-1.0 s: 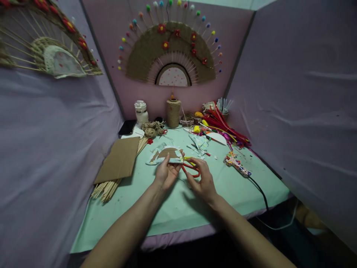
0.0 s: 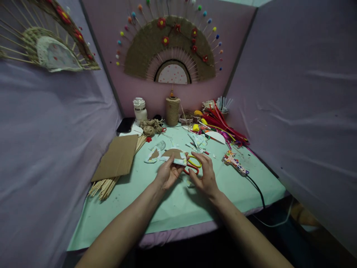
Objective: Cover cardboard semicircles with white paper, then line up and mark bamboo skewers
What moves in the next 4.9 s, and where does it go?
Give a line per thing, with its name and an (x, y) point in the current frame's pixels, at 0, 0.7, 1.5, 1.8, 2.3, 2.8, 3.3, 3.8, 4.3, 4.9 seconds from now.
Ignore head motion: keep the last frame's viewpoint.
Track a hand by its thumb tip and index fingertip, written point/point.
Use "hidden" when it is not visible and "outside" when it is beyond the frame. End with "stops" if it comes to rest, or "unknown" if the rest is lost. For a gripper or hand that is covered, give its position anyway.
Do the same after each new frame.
paper-wrapped cardboard semicircle: (173, 156) (173, 154) (184, 160) (184, 161) (178, 161) (179, 160) (178, 161) (180, 158) stops
colorful patterned hot glue gun: (235, 163) (235, 163) (235, 163) (235, 163) (235, 163) (234, 159) (241, 154) (211, 168) (204, 169) (204, 170)
left hand: (176, 154)/(182, 151) (181, 158)/(183, 152) (193, 170)/(194, 163) (189, 162)/(191, 159) (184, 158)/(187, 152) (182, 158)/(182, 158) (179, 159)/(181, 156) (183, 158)/(183, 155) stops
right hand: (192, 168)/(193, 153) (188, 180)/(187, 166) unknown

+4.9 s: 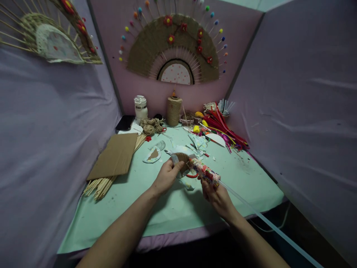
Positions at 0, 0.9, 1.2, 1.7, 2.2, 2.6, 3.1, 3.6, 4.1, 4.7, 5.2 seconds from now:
paper-wrapped cardboard semicircle: (181, 160) (181, 160) (180, 159) (179, 158) (167, 154) (171, 153) (179, 158) stops
colorful patterned hot glue gun: (206, 173) (204, 175) (203, 177) (202, 178) (212, 174) (229, 164) (232, 170) stops
left hand: (185, 160)/(187, 157) (180, 157)/(183, 155) (179, 157)/(182, 155) (177, 156)/(178, 156) (164, 147)/(167, 146) (168, 149)/(168, 146) (177, 155)/(178, 151) stops
right hand: (203, 180)/(198, 180) (201, 182)/(196, 181) (200, 184)/(196, 183) (199, 185)/(196, 187) (212, 178)/(209, 177) (230, 168)/(233, 162) (191, 151)/(188, 148) (187, 157)/(181, 152) (199, 151)/(195, 154) (187, 157)/(187, 155) (188, 159)/(186, 162)

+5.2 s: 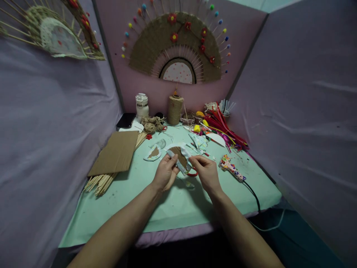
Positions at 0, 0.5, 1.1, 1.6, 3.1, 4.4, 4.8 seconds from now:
left hand: (180, 154)/(180, 151) (182, 155)/(182, 153) (186, 159)/(186, 155) (186, 159)/(186, 157) (181, 155)/(181, 153) (184, 158)/(181, 153) (184, 158)/(181, 152)
right hand: (189, 158)/(187, 160) (195, 155)/(188, 156) (194, 151)/(192, 161) (192, 155)/(190, 161) (188, 158)/(186, 162) (188, 162)/(185, 158) (189, 164)/(185, 157)

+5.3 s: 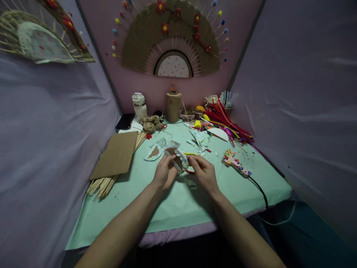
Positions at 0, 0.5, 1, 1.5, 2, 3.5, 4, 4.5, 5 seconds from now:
paper-wrapped cardboard semicircle: (176, 156) (177, 157) (176, 159) (175, 157) (175, 157) (165, 152) (170, 154) (173, 156) (173, 156)
scissors with red and yellow handles: (188, 159) (188, 159) (188, 159) (188, 159) (188, 159) (202, 154) (202, 165) stops
left hand: (177, 155)/(175, 152) (173, 154)/(174, 149) (173, 155)/(174, 150) (176, 153)/(173, 150) (173, 153)/(174, 147) (162, 152)/(163, 144) (169, 153)/(171, 145) (174, 154)/(175, 147) (174, 154)/(175, 147)
right hand: (190, 159)/(185, 159) (192, 155)/(186, 157) (188, 163)/(182, 160) (185, 164)/(180, 162) (186, 167)/(184, 154) (200, 171)/(204, 160) (204, 180)/(208, 165) (200, 177)/(204, 166) (202, 174)/(209, 173)

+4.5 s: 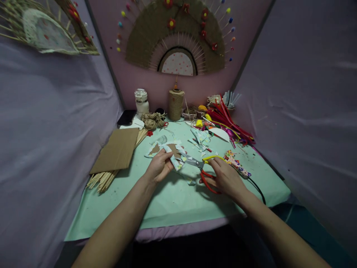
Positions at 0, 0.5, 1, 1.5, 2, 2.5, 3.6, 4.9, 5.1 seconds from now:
paper-wrapped cardboard semicircle: (175, 153) (175, 153) (168, 148) (167, 147) (171, 149) (171, 150) (173, 152) (181, 157) (182, 159)
scissors with red and yellow handles: (201, 165) (201, 164) (202, 154) (201, 162) (199, 161) (199, 162) (194, 166) stops
left hand: (175, 152)/(177, 144) (175, 152)/(177, 144) (167, 148)/(168, 137) (166, 147)/(166, 136) (170, 148)/(171, 140) (170, 149)/(172, 141) (174, 148)/(174, 142) (184, 154)/(182, 149) (186, 156)/(184, 150)
right hand: (201, 175)/(205, 165) (202, 173)/(209, 172) (199, 164)/(205, 157) (201, 172)/(207, 162) (198, 171)/(205, 161) (201, 169)/(207, 168) (182, 154)/(182, 162) (188, 150)/(187, 157) (187, 152)/(188, 158)

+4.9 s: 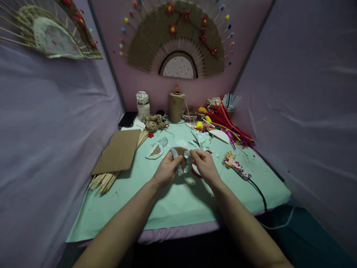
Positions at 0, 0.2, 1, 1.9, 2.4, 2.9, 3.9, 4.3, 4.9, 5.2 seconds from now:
paper-wrapped cardboard semicircle: (182, 158) (183, 160) (177, 160) (178, 168) (180, 164) (189, 169) (183, 165) (184, 168) (187, 159) (187, 158)
colorful patterned hot glue gun: (236, 165) (236, 165) (236, 165) (236, 165) (236, 165) (236, 165) (232, 162) (239, 158) (206, 166) (203, 166)
left hand: (185, 155)/(183, 150) (187, 157)/(185, 151) (177, 152)/(180, 150) (188, 163)/(185, 156) (185, 160)/(185, 157) (196, 171)/(191, 172) (188, 161)/(187, 158) (189, 166)/(188, 160) (191, 164)/(190, 164) (190, 163)/(192, 163)
right hand: (188, 151)/(187, 159) (188, 153)/(189, 159) (195, 153)/(192, 156) (183, 177)/(175, 153) (223, 159)/(223, 153) (191, 160)/(183, 159) (231, 168)/(234, 162) (235, 162)/(234, 160) (201, 176)/(204, 186) (199, 176)/(201, 186)

